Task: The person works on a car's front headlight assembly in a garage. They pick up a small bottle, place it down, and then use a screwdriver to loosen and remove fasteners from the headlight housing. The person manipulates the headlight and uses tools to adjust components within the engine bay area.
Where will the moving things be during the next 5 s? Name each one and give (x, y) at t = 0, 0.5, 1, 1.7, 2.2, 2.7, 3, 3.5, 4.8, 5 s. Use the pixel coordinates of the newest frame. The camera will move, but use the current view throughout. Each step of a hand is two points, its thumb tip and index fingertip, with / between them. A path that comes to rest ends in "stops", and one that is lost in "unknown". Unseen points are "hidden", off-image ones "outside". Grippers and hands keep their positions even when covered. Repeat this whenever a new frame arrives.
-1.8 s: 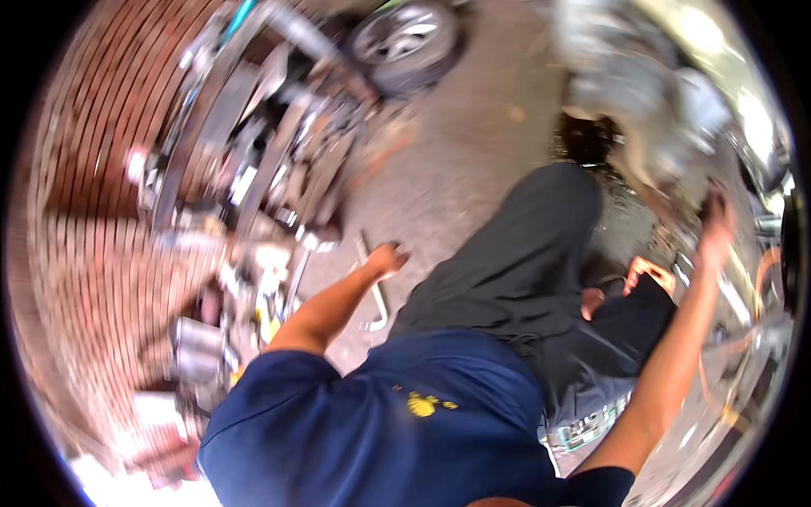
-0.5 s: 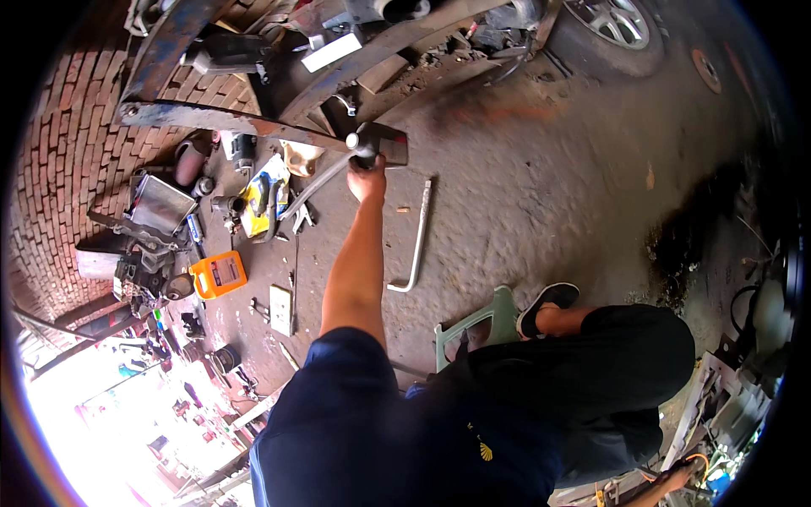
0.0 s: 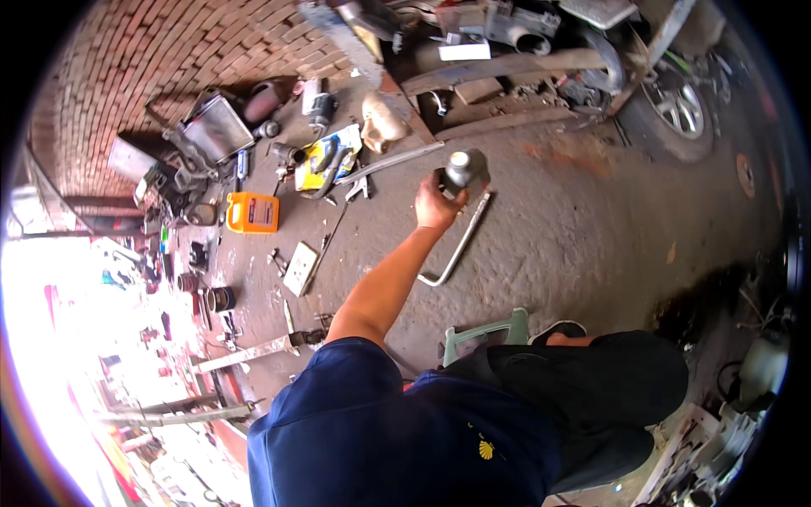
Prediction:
grey plastic oil bottle: (464, 172) (678, 271) outside (629, 454) (629, 441) (640, 437) (638, 438) (640, 437) (654, 435) (654, 436)
left hand: (464, 191)/(442, 173) (640, 287)/(662, 230) (638, 453)/(672, 453) (623, 422)/(643, 416) (618, 406)/(640, 400) (621, 410)/(645, 402) (620, 412)/(643, 404) (622, 410)/(644, 400) (640, 405)/(659, 407) (641, 404)/(660, 406)
right hand: outside (669, 482)/(682, 464) (647, 487)/(656, 489) (634, 438)/(621, 445) (628, 429)/(637, 433) (634, 427)/(634, 428) (633, 428)/(633, 428) (636, 430)/(632, 431) (641, 425)/(625, 429) (646, 421)/(624, 422)

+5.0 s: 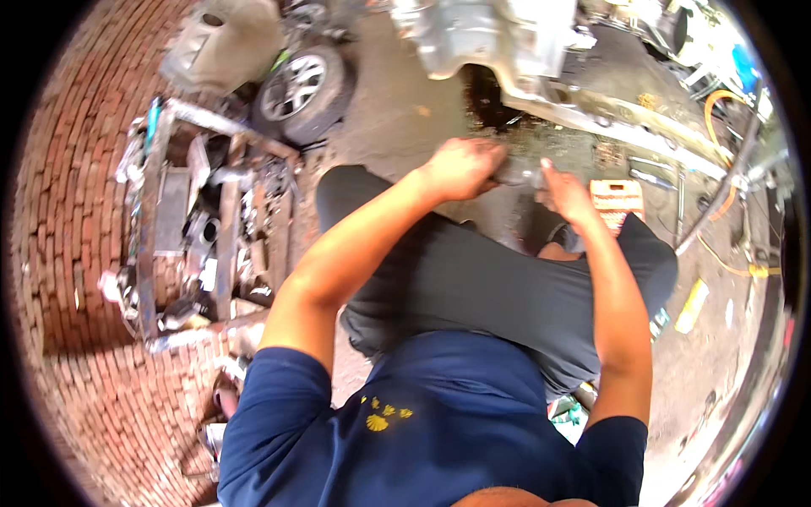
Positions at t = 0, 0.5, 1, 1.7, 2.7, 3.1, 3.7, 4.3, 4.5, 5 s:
grey plastic oil bottle: (516, 169) (502, 162) (489, 160) (312, 221) (347, 210) (373, 152) (371, 154) (360, 162) (344, 187) (313, 286)
small metal bolt: hidden hidden hidden hidden hidden (509, 119) (506, 121) (504, 109) (480, 107) (509, 121)
left hand: (492, 184)/(499, 155) (482, 177)/(495, 144) (471, 169)/(485, 139) (311, 228)/(293, 231) (349, 224)/(331, 221) (374, 167)/(354, 160) (373, 168)/(354, 163) (360, 177)/(343, 171) (346, 200)/(328, 197) (318, 287)/(309, 301)
right hand: (536, 166)/(545, 193) (526, 161)/(535, 186) (515, 169)/(531, 170) (511, 161)/(509, 160) (516, 118)/(519, 117) (509, 115)/(515, 115) (506, 118)/(513, 119) (508, 109)/(504, 113) (487, 106)/(482, 109) (507, 128)/(504, 128)

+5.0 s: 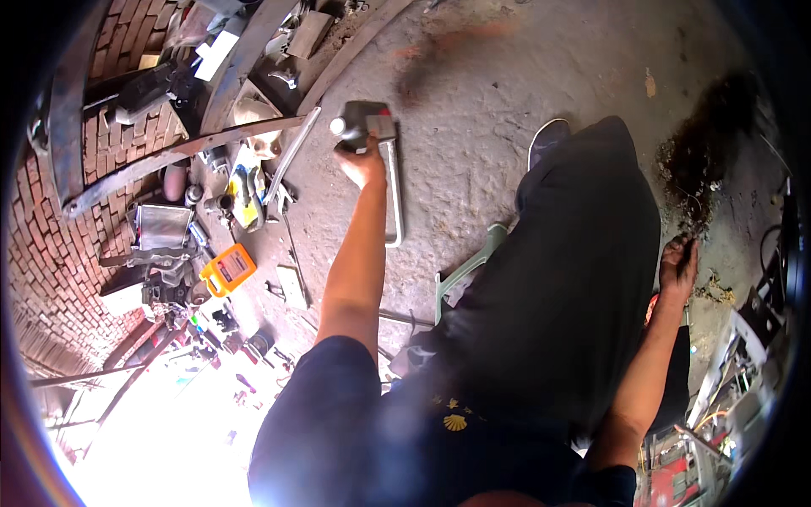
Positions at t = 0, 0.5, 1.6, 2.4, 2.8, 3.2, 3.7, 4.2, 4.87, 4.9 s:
grey plastic oil bottle: (365, 124) (341, 152) hidden hidden hidden hidden hidden hidden hidden hidden
small metal bolt: (700, 237) (695, 349) hidden hidden hidden hidden hidden hidden hidden hidden
right hand: (696, 241)/(694, 235) (694, 353)/(691, 347) (770, 324)/(767, 324) (772, 325)/(769, 325) (773, 329)/(766, 322) (775, 325)/(767, 316) (776, 324)/(767, 315) (776, 318)/(766, 300) (777, 319)/(772, 298) (777, 319)/(773, 297)

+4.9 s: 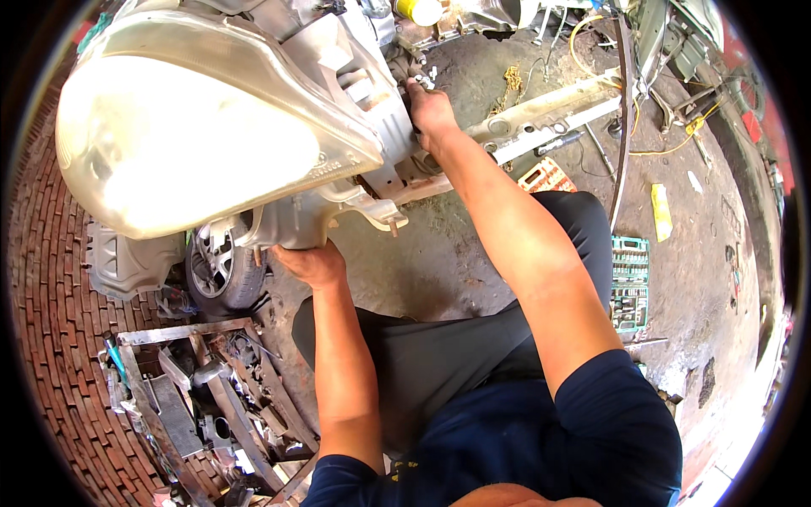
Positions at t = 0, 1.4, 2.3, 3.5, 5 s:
left hand: (310, 215)/(270, 229) (312, 213)/(274, 224) (312, 213)/(272, 227) (309, 213)/(271, 228) (232, 239)/(241, 217)
right hand: (405, 79)/(399, 94) (407, 76)/(402, 90) (406, 77)/(395, 91) (404, 77)/(395, 91) (432, 163)/(435, 159)

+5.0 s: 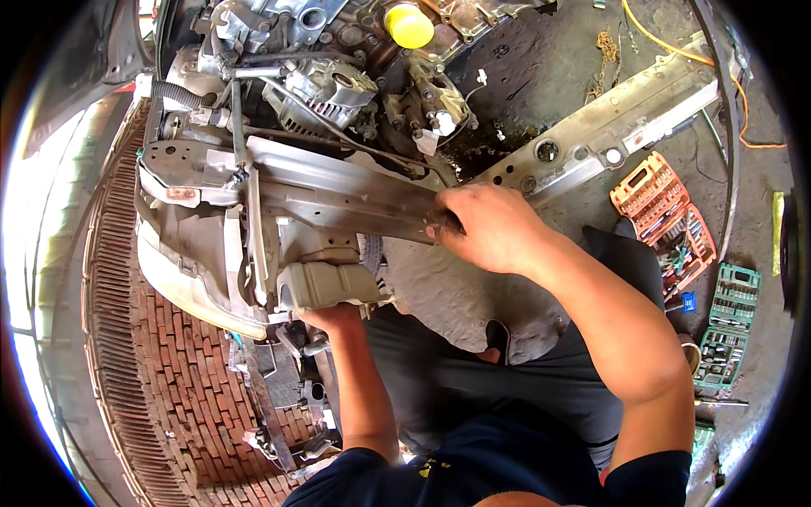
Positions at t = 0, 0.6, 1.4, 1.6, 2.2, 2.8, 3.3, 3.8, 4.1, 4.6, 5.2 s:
right hand: (436, 230)/(452, 215) (444, 249)/(456, 230) (443, 253)/(456, 233) (442, 254)/(455, 234) (439, 291)/(448, 267) (454, 358)/(455, 336) (457, 308)/(438, 285) (498, 179)/(507, 174) (490, 180)/(502, 179) (489, 161)/(508, 175) (488, 164)/(503, 174)

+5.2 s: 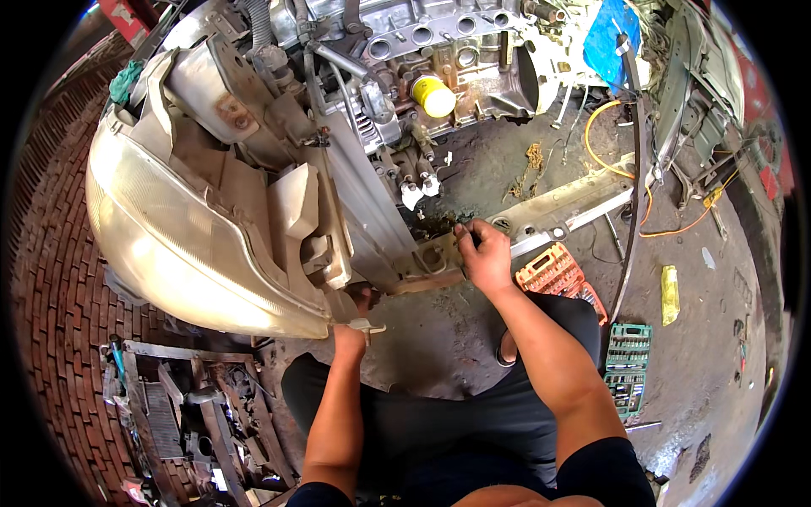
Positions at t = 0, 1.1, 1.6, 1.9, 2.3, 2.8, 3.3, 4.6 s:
left hand: (361, 294)/(362, 288) (410, 294)/(387, 283) (411, 295)/(384, 281) (411, 296)/(385, 283) (411, 292)/(390, 287) (412, 294)/(380, 279) (409, 290)/(382, 283) (407, 293)/(402, 287)

